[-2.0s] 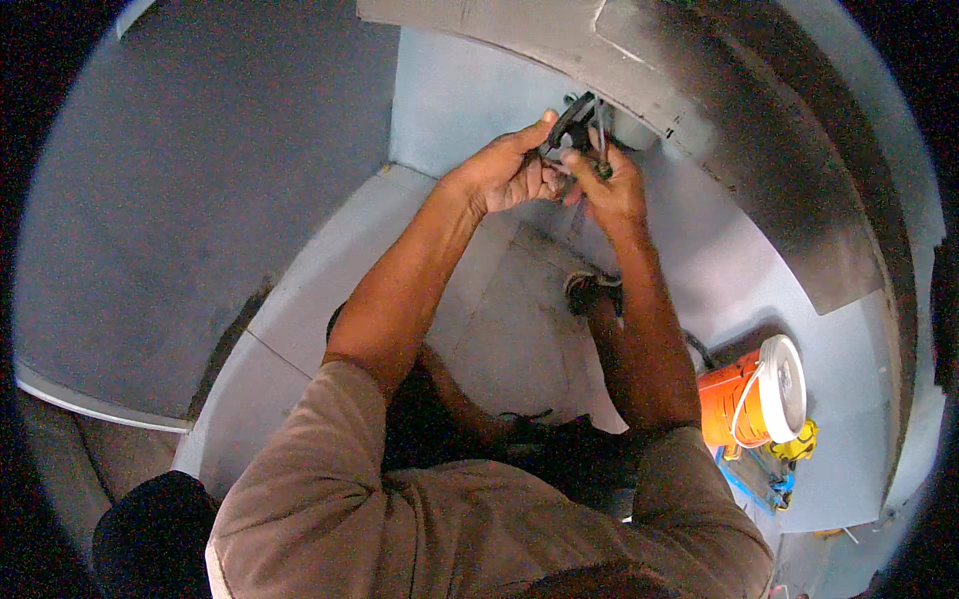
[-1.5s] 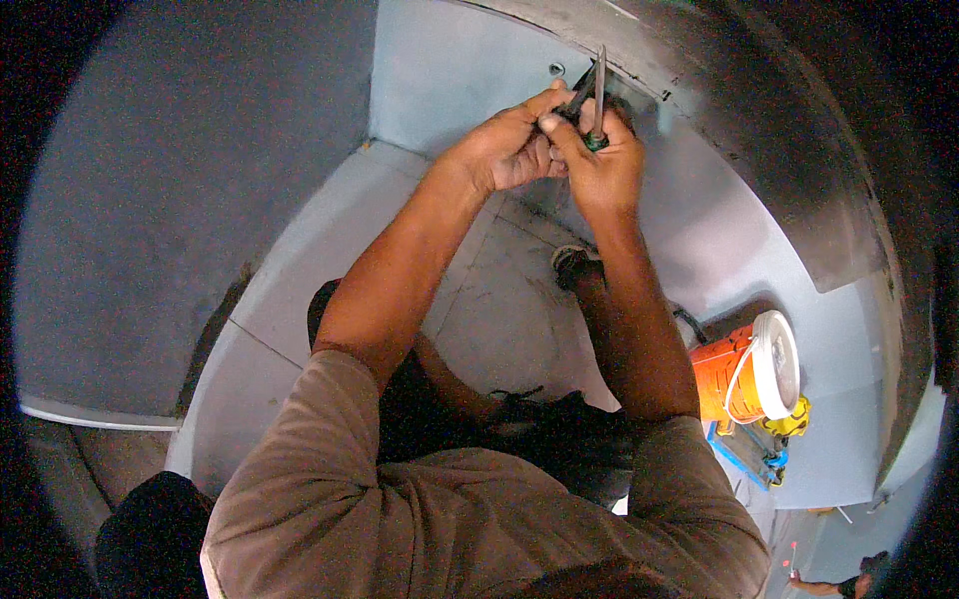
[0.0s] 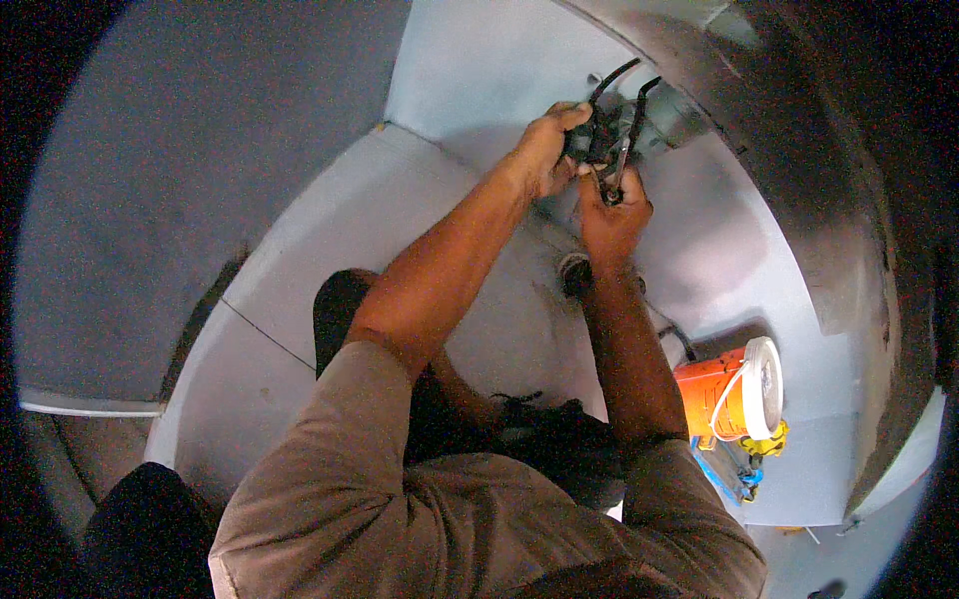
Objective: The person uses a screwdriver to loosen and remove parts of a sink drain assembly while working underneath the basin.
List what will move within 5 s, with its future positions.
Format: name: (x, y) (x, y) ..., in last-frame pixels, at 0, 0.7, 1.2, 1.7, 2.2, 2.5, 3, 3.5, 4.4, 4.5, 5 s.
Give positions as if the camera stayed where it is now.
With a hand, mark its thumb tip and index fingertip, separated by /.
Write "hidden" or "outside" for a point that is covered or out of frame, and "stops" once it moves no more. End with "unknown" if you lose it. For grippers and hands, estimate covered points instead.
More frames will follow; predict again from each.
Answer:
green-handled screwdriver: (619, 169) (623, 184) (606, 170) (598, 175) (600, 175) (600, 176) (599, 175) (628, 205) (651, 311) (639, 299) (575, 282)
black hose with clamp-on weight: (587, 142) (563, 147) (578, 148) (579, 141) (592, 140) (592, 138) (574, 151) (564, 147) (592, 138) (591, 136) (580, 131)
left hand: (583, 106)/(592, 112) (572, 117)/(583, 125) (573, 122)/(586, 128) (574, 97)/(602, 121) (586, 92)/(602, 122) (588, 93)/(601, 118) (586, 117)/(594, 131) (584, 128)/(581, 124) (603, 150)/(584, 156) (604, 150)/(591, 162) (600, 147)/(580, 140)
right hand: (582, 170)/(594, 169) (589, 188)/(592, 181) (561, 171)/(574, 177) (568, 177)/(578, 177) (568, 176)/(575, 174) (568, 178)/(580, 171) (564, 182)/(583, 165) (590, 203)/(594, 204) (649, 320)/(650, 321) (629, 297)/(631, 299) (567, 303)/(567, 292)

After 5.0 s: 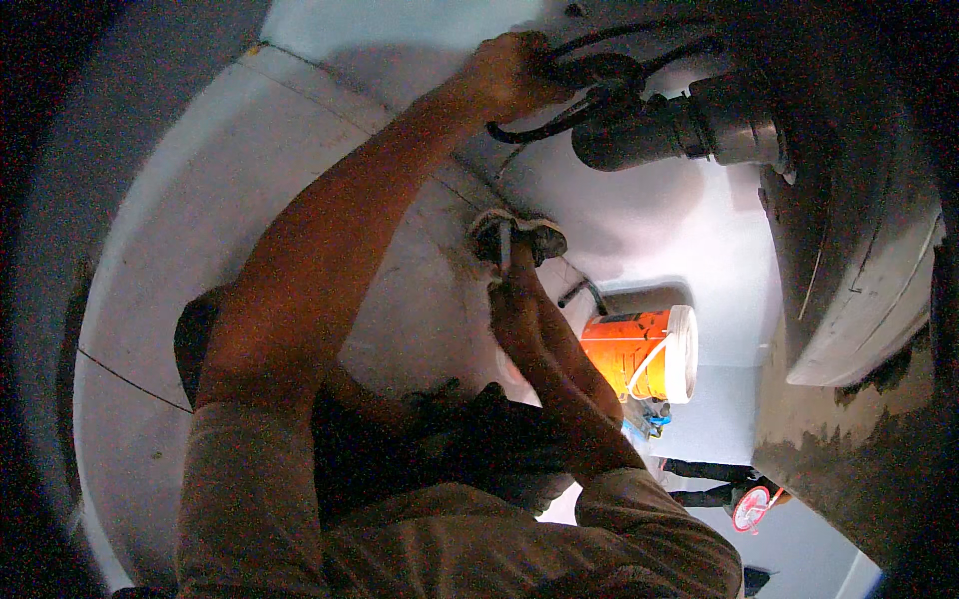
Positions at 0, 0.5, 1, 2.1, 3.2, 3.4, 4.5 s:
green-handled screwdriver: (505, 267) (425, 315) (448, 322) stops
black hose with clamp-on weight: (551, 72) (535, 68) (542, 93) (554, 73) (550, 78) (523, 83) (557, 103)
left hand: (579, 102)/(544, 81) (564, 91)/(548, 67) (554, 78)/(550, 81) (579, 85)/(577, 44) (585, 81)/(573, 48) (584, 76)/(571, 43) (619, 113)/(583, 89)
right hand: (490, 286)/(490, 271) (428, 329)/(426, 316) (510, 255)/(512, 258) (715, 101)/(715, 88) (701, 112)/(701, 100) (701, 130)/(702, 118) (443, 269)/(436, 265)

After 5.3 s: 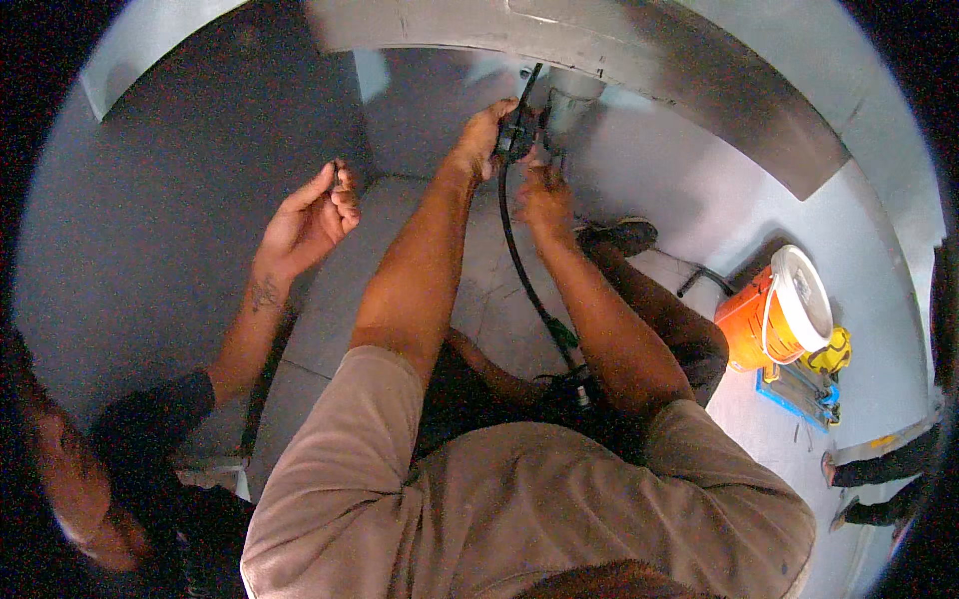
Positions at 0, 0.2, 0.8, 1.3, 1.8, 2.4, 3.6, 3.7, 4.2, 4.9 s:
green-handled screwdriver: (554, 325) (554, 325) (554, 325) (554, 325) (554, 325) (554, 325) (554, 325) (554, 325) (571, 300) (571, 175)
black hose with clamp-on weight: (515, 133) (516, 132) (523, 131) (522, 145) (516, 130) (499, 130) (508, 125) (489, 129) (514, 133) (514, 129)
left hand: (512, 102)/(531, 118) (514, 101)/(530, 116) (526, 101)/(539, 117) (528, 111)/(533, 131) (522, 92)/(529, 121) (516, 147)/(507, 125) (523, 153)/(512, 139) (511, 156)/(504, 141) (528, 159)/(520, 139) (532, 155)/(525, 139)
right hand: (519, 168)/(514, 179) (548, 117)/(537, 131) (535, 98)/(527, 109) (502, 156)/(538, 138) (510, 140)/(524, 134) (516, 118)/(513, 131) (519, 128)/(535, 115) (535, 200)/(543, 190) (564, 317)/(572, 301) (584, 195)/(584, 172)

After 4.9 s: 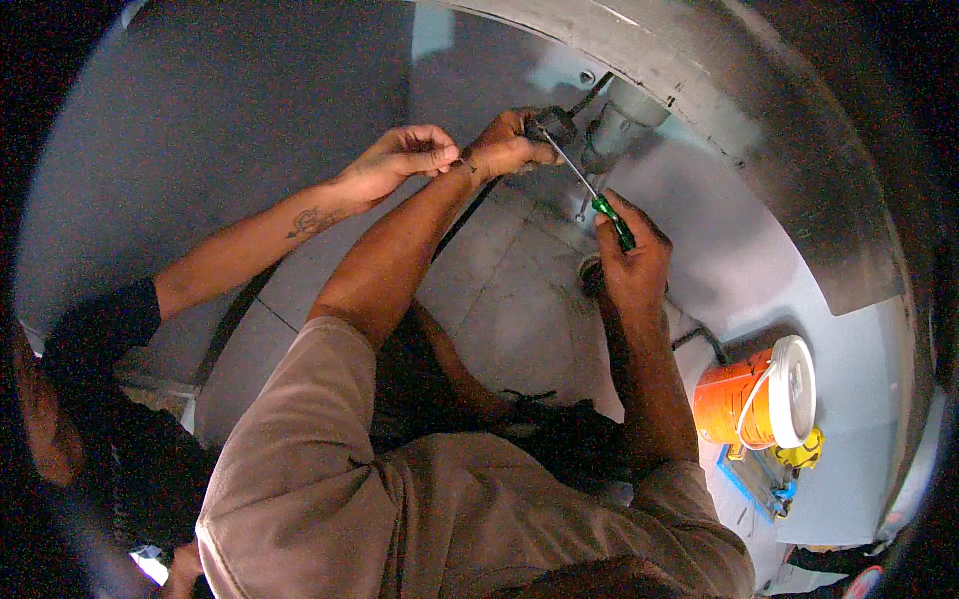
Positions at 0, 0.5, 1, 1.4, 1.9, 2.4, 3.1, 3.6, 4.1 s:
left hand: (560, 160)/(558, 141) (557, 162)/(554, 136) (544, 140)/(558, 130) (548, 144)/(564, 107) (549, 146)/(564, 110) (545, 142)/(562, 109) (549, 142)/(563, 105) (543, 136)/(559, 102) (542, 135)/(556, 104)

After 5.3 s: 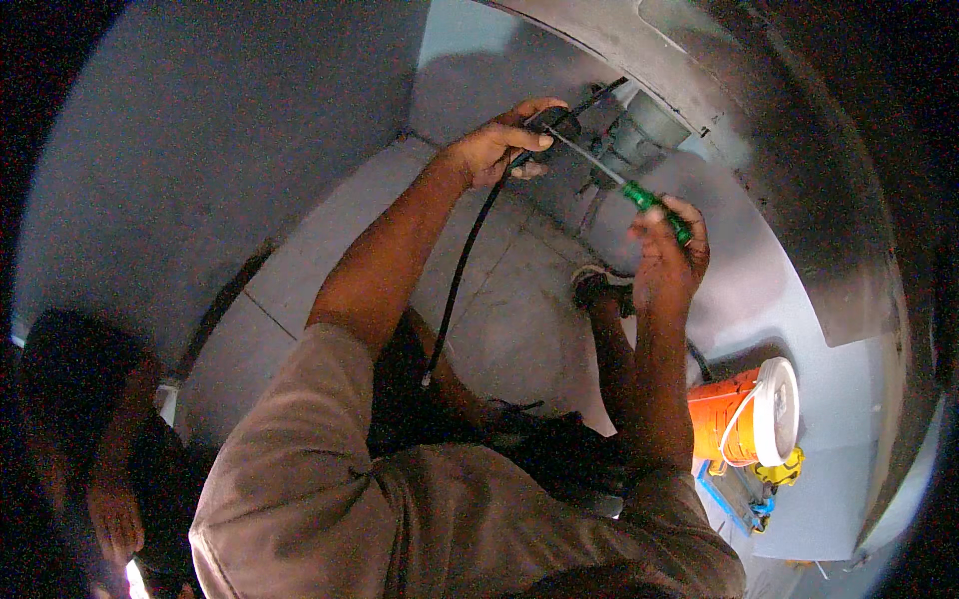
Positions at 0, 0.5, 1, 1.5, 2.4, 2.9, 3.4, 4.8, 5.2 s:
green-handled screwdriver: (623, 186) (623, 193) (597, 152) (603, 159) (639, 187) (637, 183) (630, 180) (618, 197) (614, 198)
black hose with clamp-on weight: (550, 129) (558, 143) (563, 145) (566, 148) (563, 155) (565, 158) (554, 151) stops
left hand: (551, 148)/(563, 114) (557, 120)/(571, 116) (574, 138)/(579, 124) (567, 135)/(575, 129) (558, 132)/(580, 128) (559, 134)/(570, 127) (551, 130)/(568, 126) stops
right hand: (641, 214)/(650, 192) (599, 182)/(609, 196) (574, 156)/(589, 156) (587, 157)/(601, 161) (650, 186)/(649, 176) (657, 182)/(665, 179) (664, 194)/(682, 198) (647, 214)/(646, 210) (635, 219)/(636, 204)

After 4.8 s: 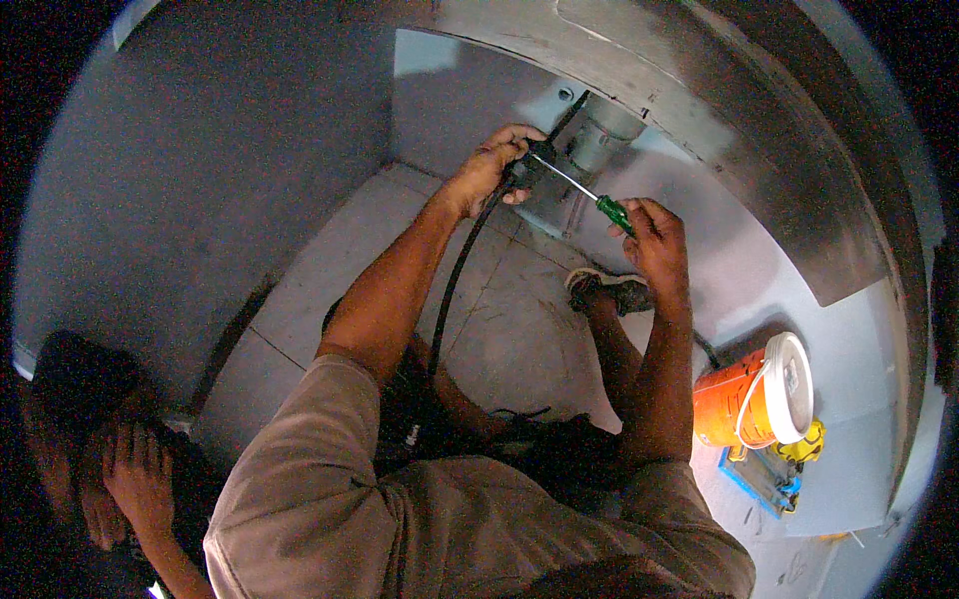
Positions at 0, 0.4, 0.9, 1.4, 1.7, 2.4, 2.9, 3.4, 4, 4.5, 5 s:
green-handled screwdriver: (595, 199) (591, 201) (588, 210) (594, 208) (592, 218) (604, 219) (593, 203) (591, 210) (586, 214) (583, 231) (587, 223)
left hand: (521, 153)/(541, 144) (521, 152)/(540, 144) (521, 165)/(542, 142) (534, 175)/(543, 143) (535, 171)/(545, 139) (522, 138)/(539, 159) (509, 120)/(539, 153) (523, 130)/(549, 150) stops
right hand: (625, 212)/(624, 207) (613, 218)/(612, 203) (600, 234)/(600, 210) (605, 227)/(602, 202) (602, 233)/(592, 205) (614, 237)/(619, 221) (609, 221)/(611, 204) (600, 229)/(606, 212) (596, 232)/(601, 216) (604, 246)/(600, 222) (604, 247)/(602, 227)

